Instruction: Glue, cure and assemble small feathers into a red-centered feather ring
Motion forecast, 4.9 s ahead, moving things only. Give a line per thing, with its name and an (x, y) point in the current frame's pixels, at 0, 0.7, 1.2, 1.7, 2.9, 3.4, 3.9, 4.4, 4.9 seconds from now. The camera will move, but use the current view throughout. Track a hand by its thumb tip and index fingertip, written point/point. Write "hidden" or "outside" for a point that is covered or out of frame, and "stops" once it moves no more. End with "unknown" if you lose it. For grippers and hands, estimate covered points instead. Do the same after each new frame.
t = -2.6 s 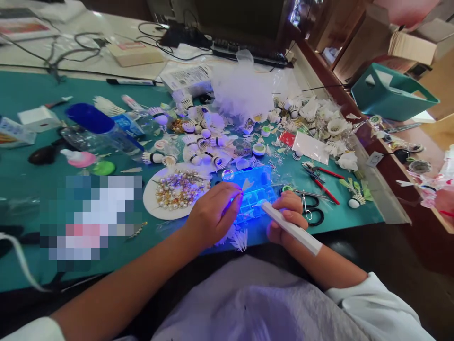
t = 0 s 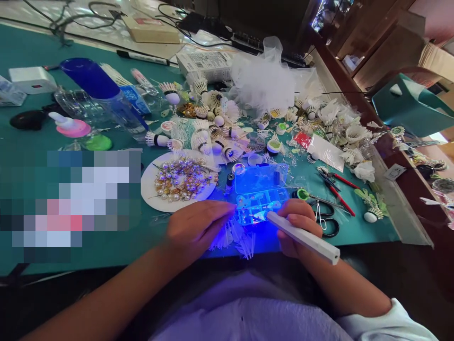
white handheld UV lamp: (303, 237) (304, 230) (311, 222) (320, 212) (315, 213) stops
left hand: (229, 214)/(234, 211) (232, 217)/(236, 213) (234, 217)/(242, 215) (252, 208)/(260, 208) (231, 219)/(231, 225) (238, 218)/(237, 221) (248, 212)/(244, 219) (252, 233)/(242, 242) (251, 237)/(239, 249)
right hand: (278, 231)/(288, 219) (281, 226)/(291, 213) (290, 219)/(300, 206) (298, 212)/(308, 198) (293, 214)/(300, 199) stops

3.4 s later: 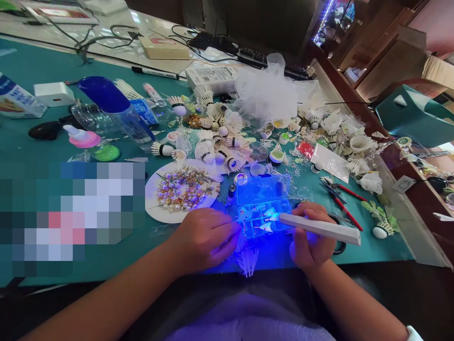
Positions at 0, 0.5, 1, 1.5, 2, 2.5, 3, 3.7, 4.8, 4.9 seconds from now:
white handheld UV lamp: (319, 227) (320, 227) (319, 226) (317, 227) (316, 227) (315, 226) (314, 226) (311, 225) (272, 241) (272, 241)
pale green feather piece: (265, 227) (265, 227) (265, 227) (265, 227) (265, 227) (265, 227) (265, 227) (265, 227) (250, 230) (250, 230)
left hand: (238, 231)/(238, 234) (250, 225)/(245, 232) (253, 250)/(243, 257) (252, 253)/(239, 265) (250, 253)/(238, 265) (245, 254)/(237, 263) (247, 245)/(245, 246) (239, 234)/(246, 231) (240, 233)/(246, 227) (239, 232)/(247, 227)
right hand: (296, 227)/(303, 211) (296, 227)/(304, 211) (296, 227)/(303, 210) (295, 228)/(302, 211) (294, 227)/(300, 212) (293, 228)/(298, 212) (291, 227)/(297, 211) (288, 228)/(294, 212) (261, 242)/(258, 230) (261, 243)/(258, 231)

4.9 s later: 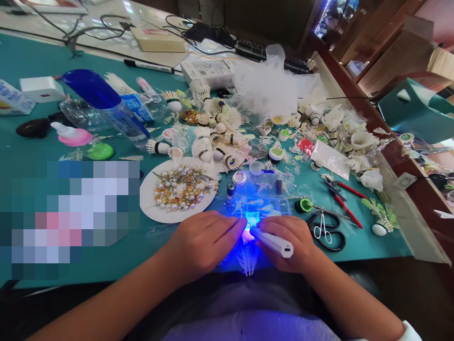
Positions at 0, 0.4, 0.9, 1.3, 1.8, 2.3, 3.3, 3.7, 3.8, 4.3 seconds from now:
white handheld UV lamp: (272, 241) (271, 242) (270, 248) (269, 249) (269, 248) (269, 246) (269, 246) (269, 246) (269, 247) (277, 250)
left hand: (238, 233)/(246, 227) (237, 234)/(245, 229) (239, 227)/(242, 225) (237, 225)/(242, 223) (237, 228)/(243, 225) (239, 230)/(243, 233) (242, 237)/(243, 243) (242, 238)/(242, 242) (241, 235)/(245, 235) (222, 220)/(222, 220)

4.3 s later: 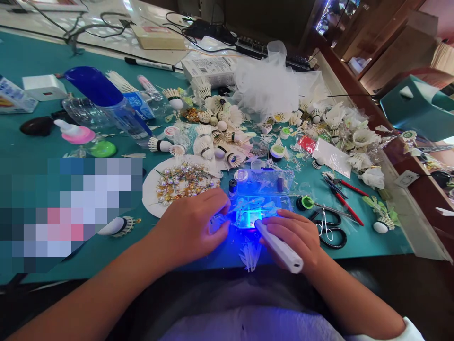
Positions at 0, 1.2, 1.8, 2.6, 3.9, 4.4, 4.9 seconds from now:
white handheld UV lamp: (279, 246) (331, 212) (327, 213) (325, 212) (300, 194) (295, 197) (294, 197)
pale green feather piece with beaded stem: (254, 202) (254, 202) (254, 202) (254, 202) (238, 205) (240, 205) (243, 205)
pale green feather piece: (245, 223) (264, 230) (276, 221) (270, 222) stops
left hand: (225, 217)/(224, 217) (245, 230)/(250, 237) (258, 226)/(261, 232) (243, 230)/(239, 230) (196, 210)/(214, 211) unknown
right hand: (263, 240)/(266, 231) (303, 203)/(315, 198) (300, 204)/(311, 198) (297, 207)/(310, 197) (286, 197)/(288, 197) (283, 200)/(285, 196) (284, 200)/(284, 198)

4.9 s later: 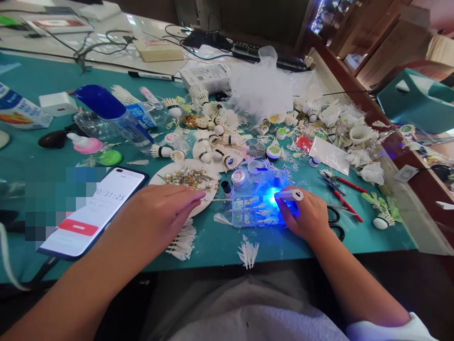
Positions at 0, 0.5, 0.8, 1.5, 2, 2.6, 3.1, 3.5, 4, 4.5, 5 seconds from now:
white handheld UV lamp: (289, 195) (288, 197) (302, 209) (297, 246) (297, 251) (292, 246) (335, 186) (347, 182) (352, 191) stops
pale green feather piece with beaded stem: (239, 204) (241, 204) (245, 208) (250, 217) (248, 217) (249, 218) (252, 221) (259, 229) (256, 236) (260, 239) (263, 239)
right hand: (279, 199)/(280, 196) (279, 201)/(280, 196) (282, 208)/(284, 201) (276, 232)/(278, 229) (272, 238)/(274, 233) (271, 232)/(271, 227) (324, 190)/(324, 182) (355, 192)/(351, 190) (320, 221)/(322, 215) stops

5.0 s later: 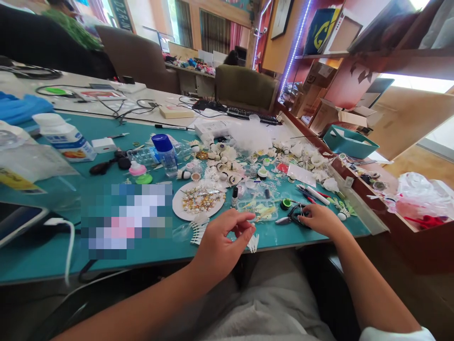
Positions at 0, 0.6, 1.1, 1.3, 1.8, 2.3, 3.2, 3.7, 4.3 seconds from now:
small silver scissors: (302, 211) (305, 218) (302, 216) (300, 201) (278, 187) (268, 178) stops
pale green feather piece with beaded stem: (261, 214) (263, 210) (262, 210) (259, 203) (273, 175) (265, 175) (269, 185) stops
left hand: (251, 226)/(256, 219) (259, 231)/(258, 215) (265, 238)/(260, 223) (263, 231)/(257, 217) (269, 188)/(271, 179) (258, 189)/(263, 180) (260, 196)/(266, 188) stops
right hand: (298, 216)/(301, 215) (309, 227)/(304, 218) (313, 224)/(306, 219) (302, 214)/(300, 209) (265, 199)/(265, 187) (262, 197)/(261, 187) (264, 200)/(260, 191) stops

